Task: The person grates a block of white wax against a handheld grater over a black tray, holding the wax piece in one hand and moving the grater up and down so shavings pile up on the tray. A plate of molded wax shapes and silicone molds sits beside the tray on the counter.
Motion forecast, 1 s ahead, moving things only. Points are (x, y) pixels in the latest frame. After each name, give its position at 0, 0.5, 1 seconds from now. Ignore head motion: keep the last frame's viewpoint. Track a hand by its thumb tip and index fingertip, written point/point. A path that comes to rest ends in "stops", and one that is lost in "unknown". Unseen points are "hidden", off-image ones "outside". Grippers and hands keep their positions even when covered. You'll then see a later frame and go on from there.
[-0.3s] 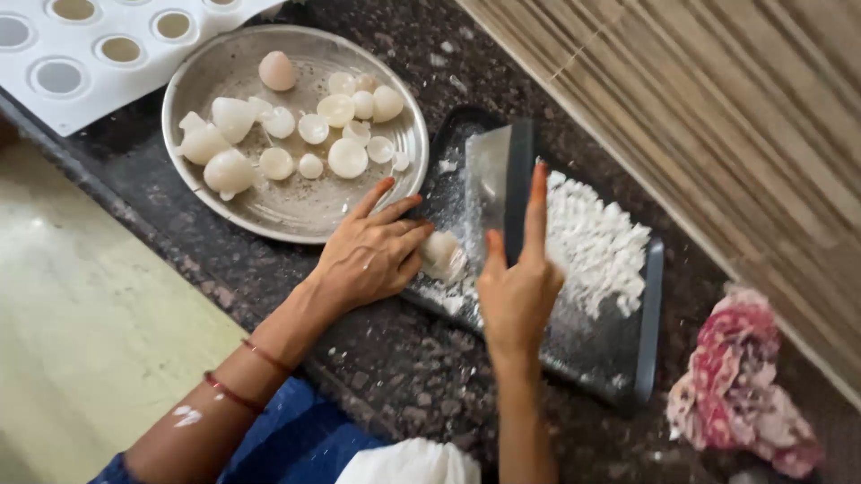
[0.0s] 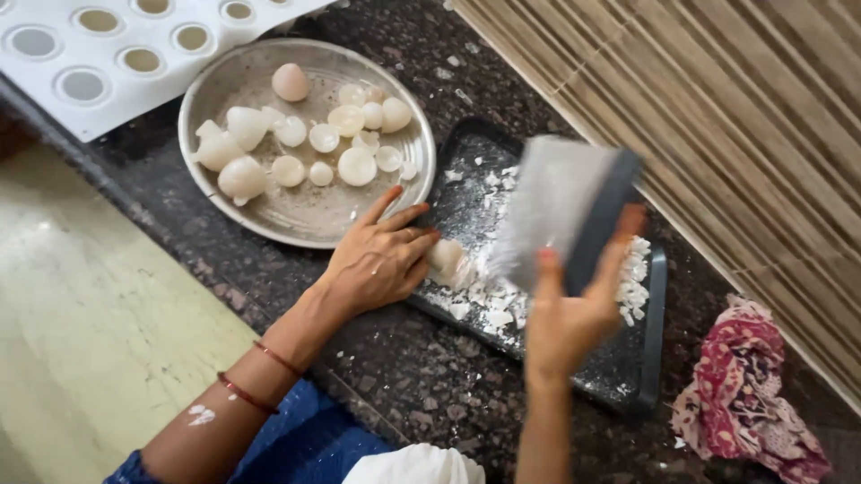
metal scraper blade with dark handle: (568, 215) (512, 208) (524, 219)
right hand: (544, 248)/(630, 212) (494, 249)/(554, 208) (516, 263)/(569, 227)

